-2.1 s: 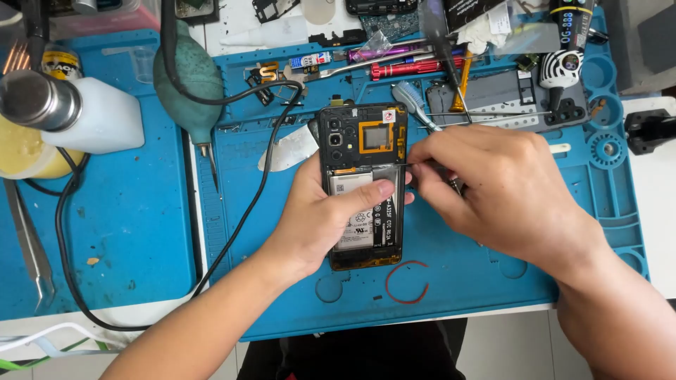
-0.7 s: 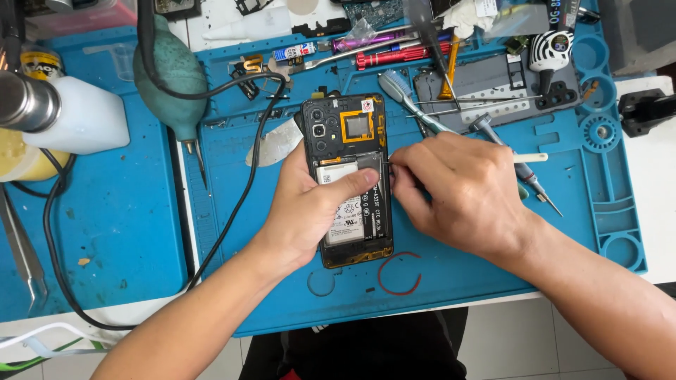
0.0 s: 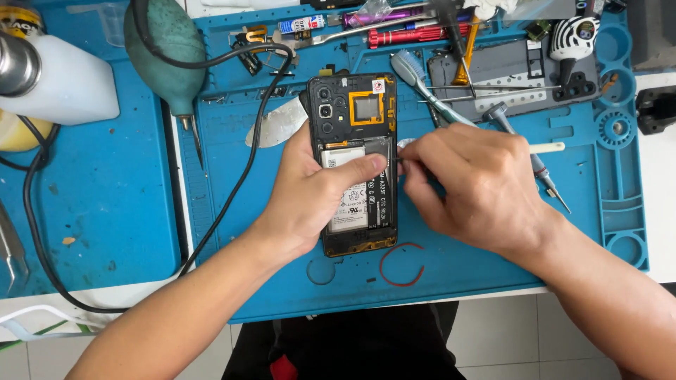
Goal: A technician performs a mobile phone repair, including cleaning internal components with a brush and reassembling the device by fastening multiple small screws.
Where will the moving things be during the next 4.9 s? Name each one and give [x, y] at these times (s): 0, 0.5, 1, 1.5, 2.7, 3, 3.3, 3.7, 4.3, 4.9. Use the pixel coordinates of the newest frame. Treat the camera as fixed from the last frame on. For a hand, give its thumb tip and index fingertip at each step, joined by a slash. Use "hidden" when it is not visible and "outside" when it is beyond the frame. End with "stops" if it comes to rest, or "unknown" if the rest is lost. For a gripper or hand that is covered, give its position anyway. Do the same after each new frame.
opened black smartphone: [356, 165] [351, 161] [356, 163] [357, 159] stops
cream-handled craft knife: [481, 153] [475, 155] [479, 155] [486, 158] [463, 172] [463, 173] [466, 171] [468, 173] [477, 180] [477, 182]
right hand: [409, 156]/[413, 160] [405, 158]/[410, 162] [411, 156]/[415, 160] [411, 168]/[422, 176] [412, 171]/[413, 182] [411, 175]/[412, 181] [414, 171]/[418, 181] [417, 178]/[421, 193] [414, 194]/[428, 205] [418, 191]/[431, 205]

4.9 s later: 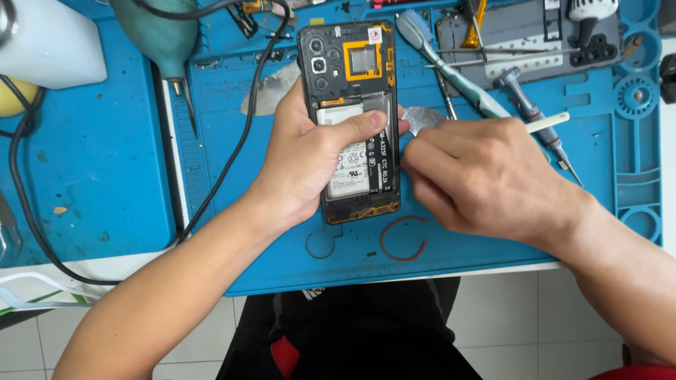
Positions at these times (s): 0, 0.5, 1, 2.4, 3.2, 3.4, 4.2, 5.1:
opened black smartphone: [354, 122] [352, 122] [353, 123] [351, 118] [325, 98] [324, 98] [337, 105] [357, 123]
cream-handled craft knife: [487, 144] [484, 147] [483, 148] [505, 129] [405, 217] [405, 217] [405, 217] [449, 202]
left hand: [387, 119]/[370, 80] [387, 117]/[373, 82] [389, 119]/[374, 81] [385, 110]/[376, 80] [358, 85]/[353, 50] [355, 83]/[349, 52] [373, 100]/[374, 63] [286, 43]/[402, 60]
right hand: [422, 159]/[436, 174] [419, 178]/[434, 185] [417, 180]/[436, 191] [443, 149]/[436, 144] [404, 169]/[411, 167] [410, 163]/[416, 164] [444, 137]/[456, 144] [455, 213]/[408, 206]

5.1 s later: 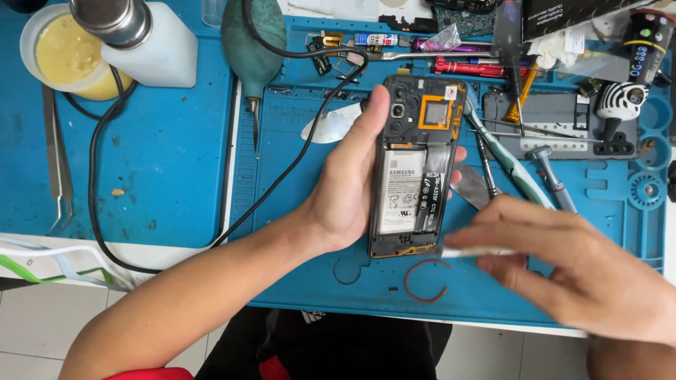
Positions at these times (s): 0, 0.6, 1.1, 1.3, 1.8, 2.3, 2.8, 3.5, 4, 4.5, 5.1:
opened black smartphone: [414, 167] [421, 184] [428, 189] [426, 193] [399, 145] [459, 200] [393, 230] [389, 216] [391, 222] [383, 224] [384, 224]
cream-handled craft knife: [486, 251] [507, 168] [535, 148] [543, 151] [530, 188] outside [538, 163] [504, 203] [564, 172] [500, 216] [502, 215]
left hand: [376, 93]/[459, 122] [389, 100]/[465, 136] [398, 112]/[479, 144] [394, 110]/[486, 151] [401, 104]/[451, 123] [328, 70]/[446, 189] [445, 146]/[473, 109] [394, 108]/[450, 136] [396, 115]/[436, 146] [393, 106]/[424, 156] [399, 110]/[425, 155]
right hand: [486, 262]/[443, 248] [465, 153]/[448, 135] [494, 133]/[496, 118] [498, 137]/[502, 121] [461, 237]/[525, 201] [560, 166]/[654, 156] [491, 178]/[486, 141] [487, 159]/[459, 138] [512, 180]/[486, 141] [416, 195]/[412, 176] [409, 193]/[414, 171]

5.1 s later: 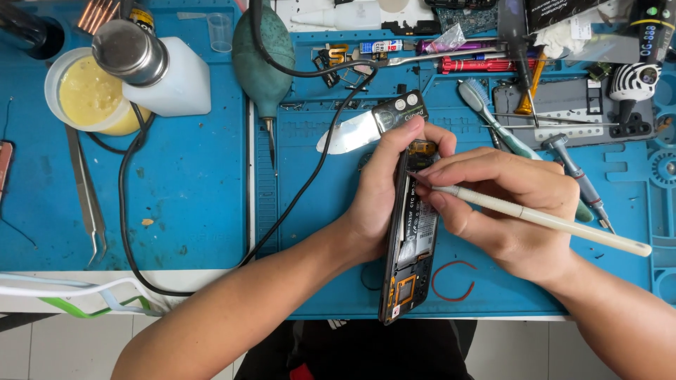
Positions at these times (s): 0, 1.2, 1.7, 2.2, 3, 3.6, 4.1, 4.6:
opened black smartphone: [411, 231] [420, 240] [419, 239] [418, 238] [415, 232] [408, 224] [408, 222] [408, 217]
cream-handled craft knife: [530, 214] [556, 223] [555, 223] [543, 230] [537, 235] [528, 254] [524, 260] [524, 247]
left hand: [415, 119]/[444, 160] [436, 130]/[450, 167] [435, 130]/[445, 165] [430, 128]/[440, 167] [429, 129]/[438, 164] [418, 120]/[431, 155] [419, 120]/[432, 154] [417, 112]/[432, 150]
right hand: [431, 199]/[434, 176] [438, 196]/[459, 189] [440, 197]/[454, 188] [442, 208]/[445, 192] [427, 204]/[441, 200] [413, 226]/[432, 220] [411, 233]/[432, 229] [421, 230]/[430, 214]

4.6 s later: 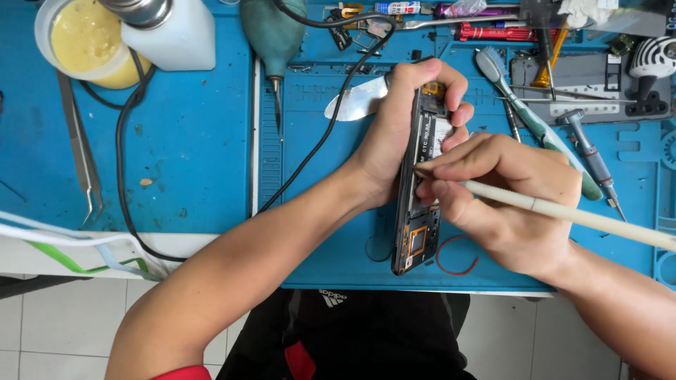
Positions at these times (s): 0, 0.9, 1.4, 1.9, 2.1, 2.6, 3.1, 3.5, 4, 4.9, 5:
opened black smartphone: [420, 178] [417, 149] [412, 146] [414, 146] [412, 145] [414, 144] [414, 145] [410, 145] [411, 143] [412, 146] [415, 147]
cream-handled craft knife: [544, 207] [540, 196] [529, 219] [531, 226] [527, 224] [532, 216] [524, 224] [516, 238] [518, 232] [522, 227] [533, 217]
left hand: [438, 63]/[449, 107] [418, 29]/[436, 75] [409, 29]/[432, 71] [407, 31]/[433, 72] [406, 32]/[432, 73] [405, 29]/[432, 71] [406, 33]/[431, 73] [406, 32]/[427, 70] [404, 30]/[429, 69] [409, 29]/[435, 69] [414, 29]/[442, 68]
right hand: [435, 189]/[443, 176] [431, 168]/[442, 163] [417, 193]/[432, 187] [417, 195]/[433, 198] [421, 193]/[429, 189] [423, 195]/[431, 192] [416, 196]/[427, 189] [415, 204]/[421, 203] [415, 200]/[423, 194] [417, 202]/[422, 201] [419, 198]/[425, 193]

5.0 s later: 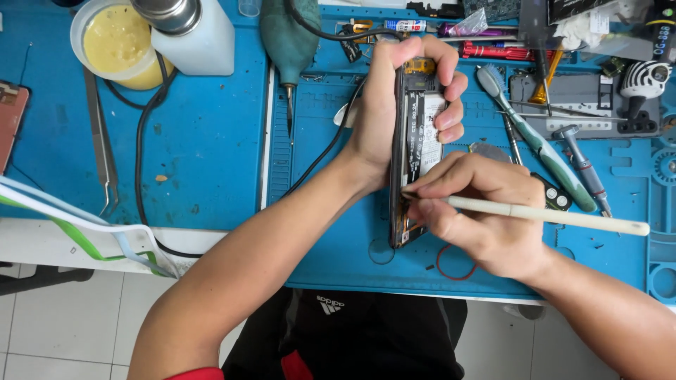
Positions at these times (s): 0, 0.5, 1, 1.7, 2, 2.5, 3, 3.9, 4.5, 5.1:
opened black smartphone: [417, 152] [428, 164] [439, 194] [430, 193] [423, 183] [426, 183] [423, 183] [419, 183] [414, 184] [411, 178]
cream-handled craft knife: [523, 212] [541, 200] [571, 208] [564, 205] [663, 111] [557, 89] [518, 104] stops
teal and white toothbrush: [533, 137] [533, 137] [533, 137] [533, 137] [533, 137] [533, 137] [533, 137] [521, 138] [494, 166] [486, 158]
left hand: [419, 45]/[443, 81] [436, 52]/[462, 94] [464, 84]/[484, 129] [454, 85]/[476, 130] [431, 70]/[453, 114] [429, 66]/[467, 112] [429, 68]/[466, 115] [426, 66]/[473, 110] [429, 69]/[490, 91] [428, 67]/[493, 89]
right hand: [420, 200]/[425, 196] [442, 171]/[451, 154] [467, 169]/[474, 163] [454, 187]/[455, 180] [557, 113]/[563, 103] [554, 146]/[594, 113] [594, 110]/[581, 103] [526, 152]/[528, 120] [501, 168]/[470, 154] [498, 163]/[467, 145]

